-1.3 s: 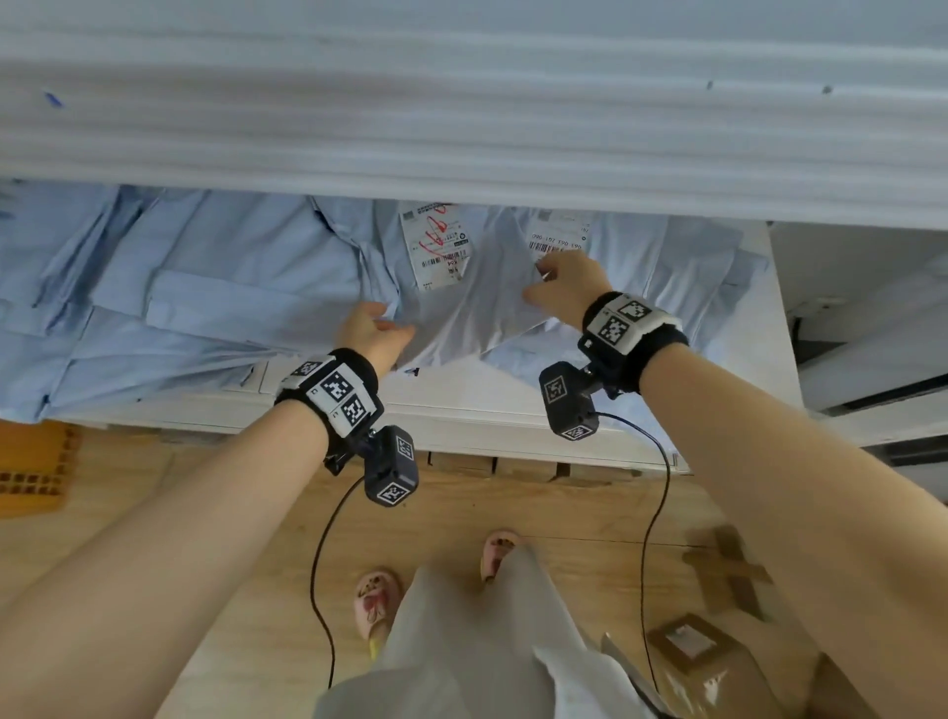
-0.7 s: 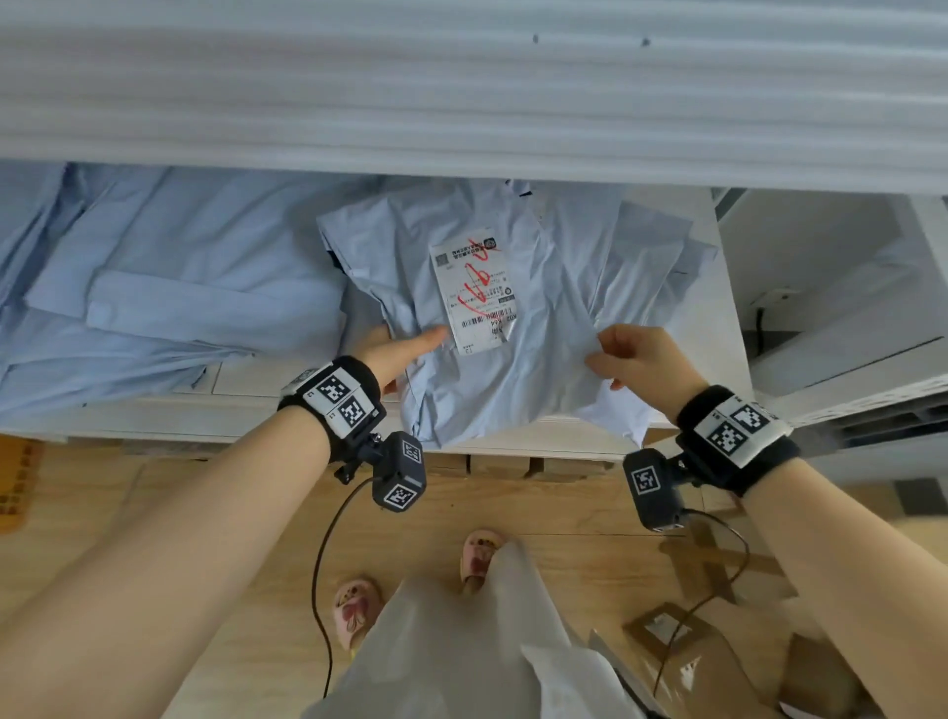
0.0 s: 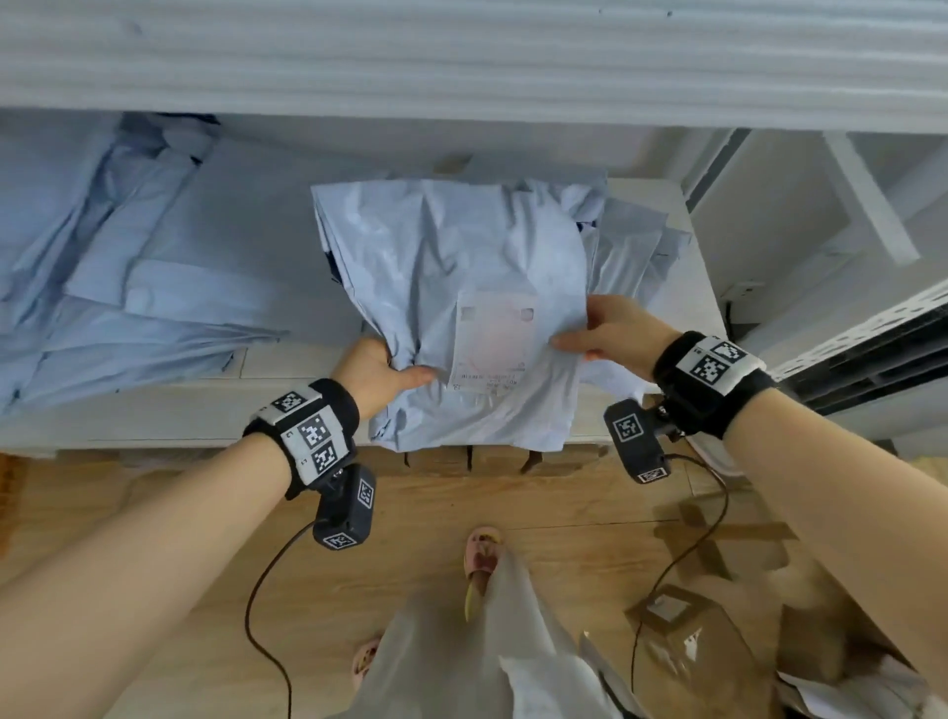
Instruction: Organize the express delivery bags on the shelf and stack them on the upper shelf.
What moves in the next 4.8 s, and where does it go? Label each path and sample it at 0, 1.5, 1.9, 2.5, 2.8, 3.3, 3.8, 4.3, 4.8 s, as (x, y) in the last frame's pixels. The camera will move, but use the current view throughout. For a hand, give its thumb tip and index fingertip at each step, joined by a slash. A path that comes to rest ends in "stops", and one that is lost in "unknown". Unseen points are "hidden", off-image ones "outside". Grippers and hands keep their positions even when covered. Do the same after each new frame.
gray mailer bag with red-scribbled label: (467, 311) outside outside outside outside outside stops
gray mailer bag with barcode label: (590, 222) (590, 222) (590, 222) (590, 222) (590, 222) (590, 222) (590, 222) (590, 222) (525, 265)

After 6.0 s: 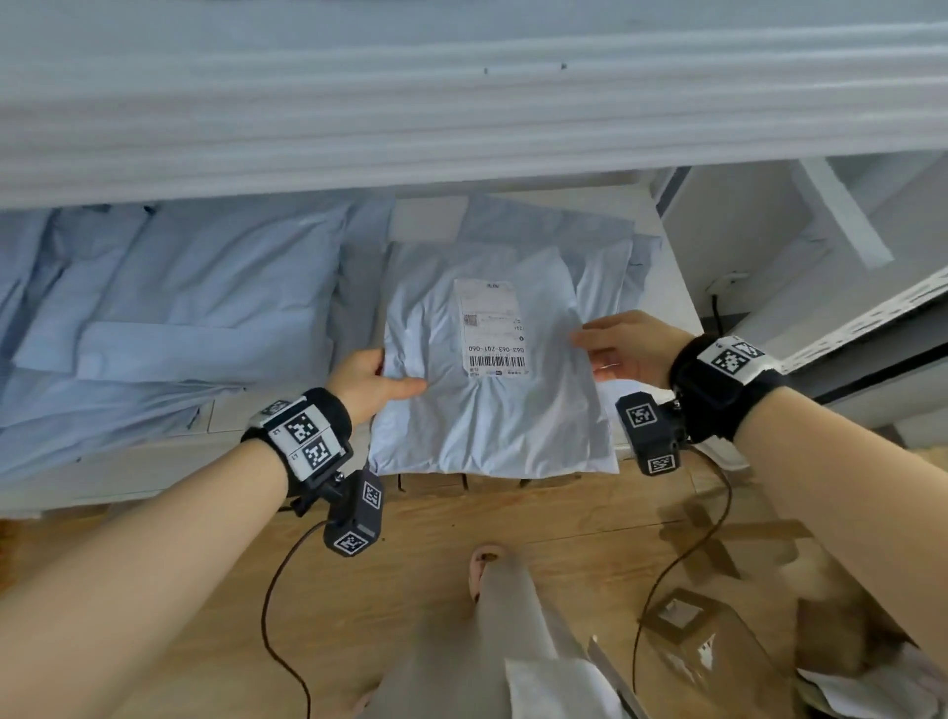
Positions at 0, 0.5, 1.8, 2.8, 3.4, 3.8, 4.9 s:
gray mailer bag with barcode label: (489, 359) (330, 521) outside outside outside stops
gray mailer bag with yellow-marked label: (600, 274) (600, 274) (600, 274) (600, 274) (600, 274) (600, 274) (520, 345)
left hand: (425, 389)/(421, 369) (283, 541)/(262, 523) unknown
right hand: (570, 344)/(566, 349) (463, 484)/(485, 463) unknown

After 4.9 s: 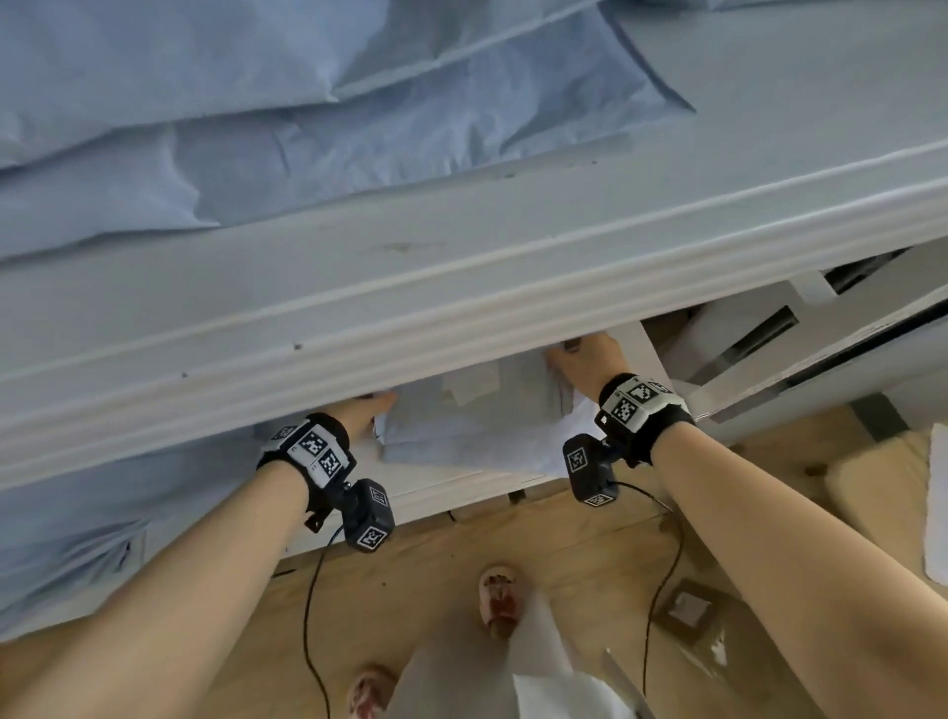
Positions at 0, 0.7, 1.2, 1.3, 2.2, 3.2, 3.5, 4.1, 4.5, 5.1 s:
gray mailer bag with yellow-marked label: (474, 393) (446, 439) (264, 571) (212, 622) hidden outside outside outside stops
left hand: (393, 398)/(389, 393) (380, 487)/(371, 471) (210, 693)/(204, 632) outside/(155, 685) unknown
right hand: (550, 351)/(557, 352) (531, 454)/(531, 437) (419, 668)/(404, 636) (384, 715)/(371, 682) unknown

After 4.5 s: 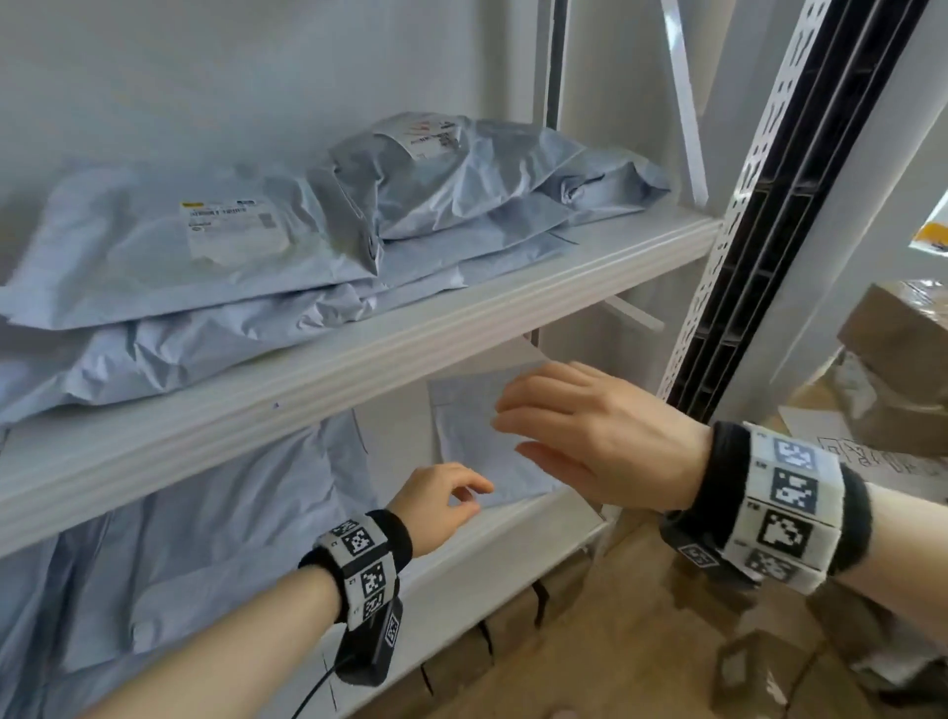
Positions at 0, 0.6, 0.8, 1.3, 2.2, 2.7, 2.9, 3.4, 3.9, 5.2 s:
plain gray mailer bag: (481, 430) (481, 430) (481, 430) (524, 449) (477, 532) (404, 557) (376, 522) (318, 231) (313, 146) (285, 195)
left hand: (476, 503)/(490, 489) (465, 477)/(453, 464) (464, 475)/(443, 463) (488, 472)/(468, 463) (443, 635)/(426, 612) (331, 713)/(309, 678) (250, 680)/(231, 640) (86, 375)/(58, 326) (143, 186)/(164, 129) (221, 214)/(219, 177)
right hand: (524, 447)/(502, 425) (587, 432)/(575, 426) (578, 419)/(569, 404) (554, 415)/(559, 405) (550, 516)/(540, 499) (532, 551)/(520, 521) (522, 507)/(502, 478) (521, 332)/(512, 234) (451, 99)/(421, 63) (355, 175)/(380, 159)

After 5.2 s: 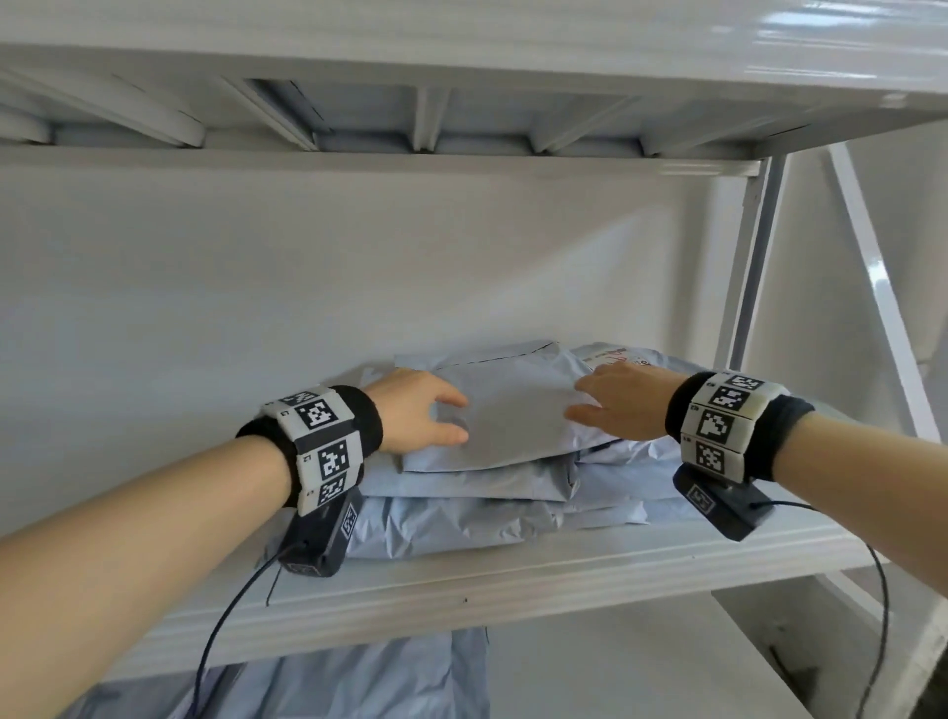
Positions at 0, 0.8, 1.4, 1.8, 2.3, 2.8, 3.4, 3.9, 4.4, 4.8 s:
plain gray mailer bag: (504, 408) (547, 392) stops
plain gray mailer bag with folded flap: (378, 682) (378, 682) (378, 682) (378, 682) outside outside outside outside outside (124, 629)
left hand: (467, 430)/(469, 397) outside outside/(270, 711) outside/(280, 691) outside outside outside outside outside outside
right hand: (565, 409)/(583, 392) outside/(308, 673) outside (444, 718)/(451, 693) (457, 684)/(475, 668) (443, 708)/(456, 716) outside outside outside outside/(131, 680)

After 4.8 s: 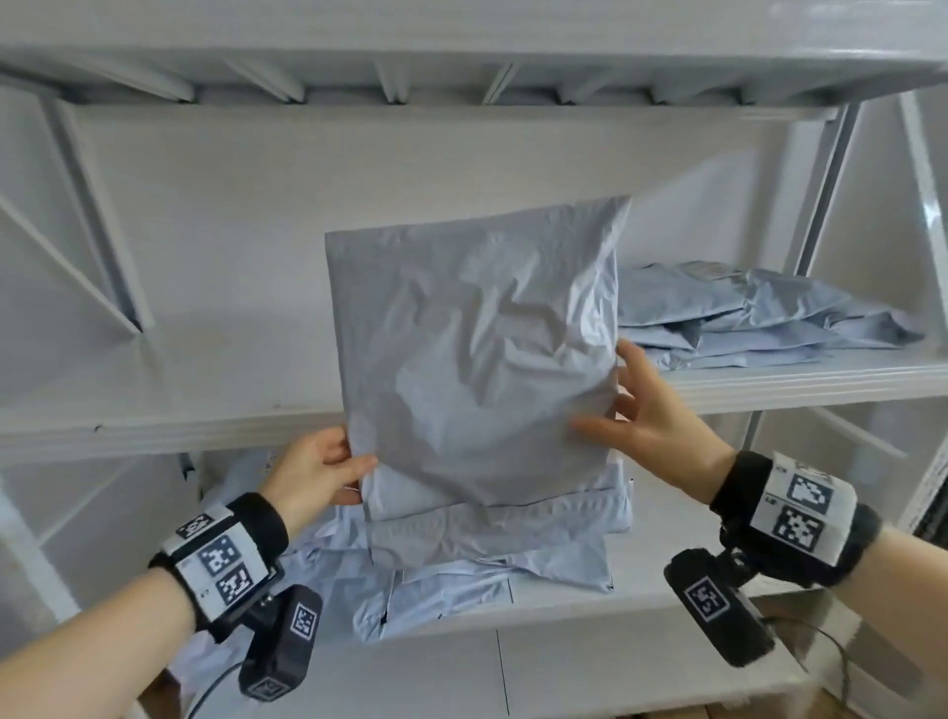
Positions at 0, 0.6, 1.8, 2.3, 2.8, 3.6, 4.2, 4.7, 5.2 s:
plain gray mailer bag with folded flap: (481, 378) (446, 310) (443, 341) (432, 355) stops
gray mailer bag with two white labels: (555, 563) (555, 563) (555, 563) (555, 563) (555, 563) (555, 543) (572, 563) (547, 548) (492, 518)
left hand: (372, 459)/(376, 438) (349, 307)/(362, 287) (391, 359)/(406, 328) (468, 495)/(494, 489) (486, 544)/(495, 535) (514, 527)/(505, 509) (536, 550)/(525, 545) (491, 605)/(488, 588) (422, 591)/(418, 568)
right hand: (572, 418)/(586, 338) (509, 283)/(508, 240) (473, 331)/(483, 315) (460, 355)/(451, 320) (549, 530)/(541, 510) (608, 534)/(611, 521) (617, 532)/(617, 531) (607, 553)/(605, 544) (571, 545)/(566, 523)

